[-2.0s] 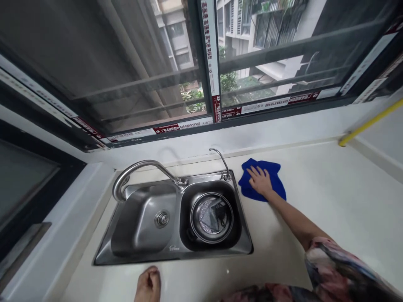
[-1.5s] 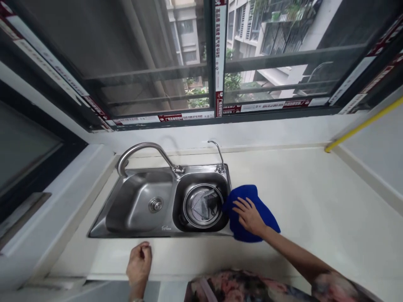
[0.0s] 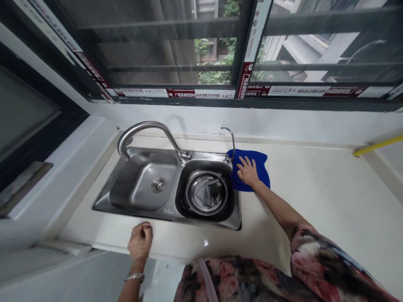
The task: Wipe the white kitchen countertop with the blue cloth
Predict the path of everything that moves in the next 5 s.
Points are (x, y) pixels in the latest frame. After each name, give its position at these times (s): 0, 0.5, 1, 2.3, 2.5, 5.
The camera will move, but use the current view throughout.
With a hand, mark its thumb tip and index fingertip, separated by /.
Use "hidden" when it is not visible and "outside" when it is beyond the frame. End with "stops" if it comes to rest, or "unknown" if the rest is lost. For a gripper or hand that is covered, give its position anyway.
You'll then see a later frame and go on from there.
blue cloth: (249, 170) (254, 209) (289, 215) (267, 226) (274, 250) outside
left hand: (145, 226)/(148, 226) (148, 226)/(151, 224) (148, 226)/(151, 223) (163, 221)/(166, 219) (215, 229)/(220, 225) unknown
right hand: (239, 170)/(236, 166) (245, 213)/(238, 207) (282, 214)/(275, 201) (258, 220)/(258, 205) (267, 246)/(268, 229) outside

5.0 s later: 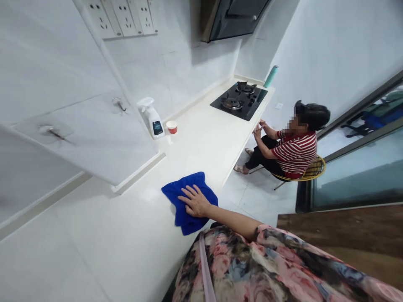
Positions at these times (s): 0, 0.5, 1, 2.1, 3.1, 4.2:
blue cloth: (190, 202) (203, 179) (201, 163) (177, 225) (157, 231) (107, 252)
right hand: (183, 209)/(176, 199) (197, 178)/(195, 169) (193, 161)/(196, 153) (175, 231)/(163, 227) (147, 241)/(135, 230) (199, 214)/(191, 211)

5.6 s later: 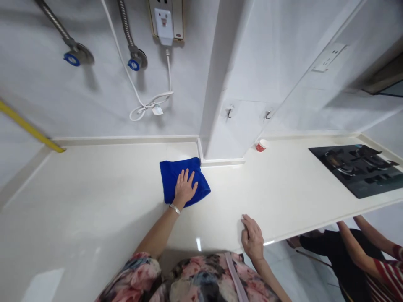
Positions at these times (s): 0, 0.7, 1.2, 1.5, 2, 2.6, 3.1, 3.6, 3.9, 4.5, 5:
blue cloth: (184, 181) (125, 264) (55, 251) (61, 221) (88, 187) (143, 174) (167, 189) (166, 230) (156, 248) (188, 209) (184, 177)
left hand: (196, 182)/(193, 172) (141, 257)/(137, 240) (80, 228)/(63, 226) (85, 200)/(64, 202) (109, 174)/(95, 172) (159, 170)/(153, 162) (183, 190)/(178, 177) (181, 235)/(180, 216) (173, 255)/(173, 233) (202, 215)/(203, 200) (196, 175)/(194, 166)

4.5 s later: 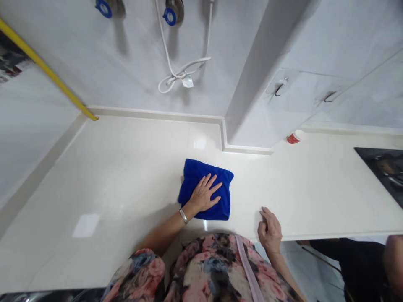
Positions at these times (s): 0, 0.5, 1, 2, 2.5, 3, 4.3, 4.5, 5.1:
blue cloth: (206, 190) (204, 158) (204, 141) (167, 135) (122, 144) (94, 170) (163, 214) (185, 205) (204, 185)
left hand: (219, 197)/(222, 184) (216, 158)/(214, 149) (216, 140)/(214, 134) (177, 131)/(175, 126) (135, 136)/(128, 132) (108, 157)/(97, 156) (179, 209)/(171, 196) (200, 207)/(195, 191) (218, 190)/(217, 175)

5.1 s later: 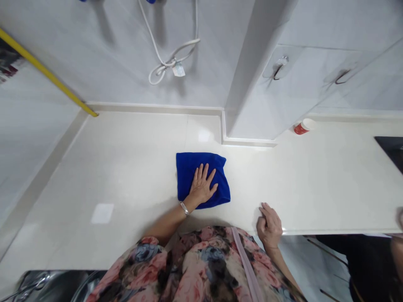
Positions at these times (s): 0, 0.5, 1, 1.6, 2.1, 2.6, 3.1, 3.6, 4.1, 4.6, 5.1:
blue cloth: (202, 179) (208, 164) (210, 155) (209, 167) (196, 192) (159, 186) (154, 159) (162, 146) (190, 142) (205, 153) (212, 175)
left hand: (216, 184)/(215, 169) (222, 165)/(218, 152) (223, 155)/(219, 145) (222, 172)/(221, 160) (206, 200)/(209, 186) (172, 183)/(170, 171) (168, 153)/(160, 145) (178, 140)/(167, 134) (205, 142)/(200, 133) (220, 156)/(218, 145) (227, 182)/(226, 168)

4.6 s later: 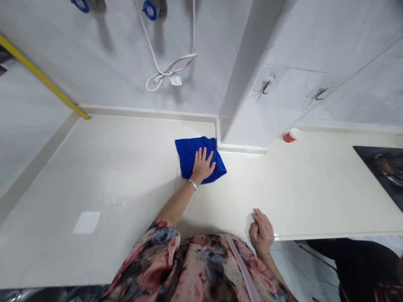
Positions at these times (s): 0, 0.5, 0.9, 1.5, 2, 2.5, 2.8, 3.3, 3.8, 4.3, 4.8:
blue cloth: (200, 159) (206, 181) (221, 192) (231, 204) (191, 206) (158, 194) (140, 182) (106, 176) (101, 165) (125, 147) (148, 145)
left hand: (214, 163)/(212, 152) (220, 189)/(220, 175) (236, 205)/(238, 189) (240, 224)/(247, 208) (200, 224)/(205, 208) (170, 197)/(169, 183) (155, 180)/(150, 170) (124, 168)/(113, 163) (120, 155)/(104, 155) (144, 140)/(131, 138) (165, 143)/(156, 136)

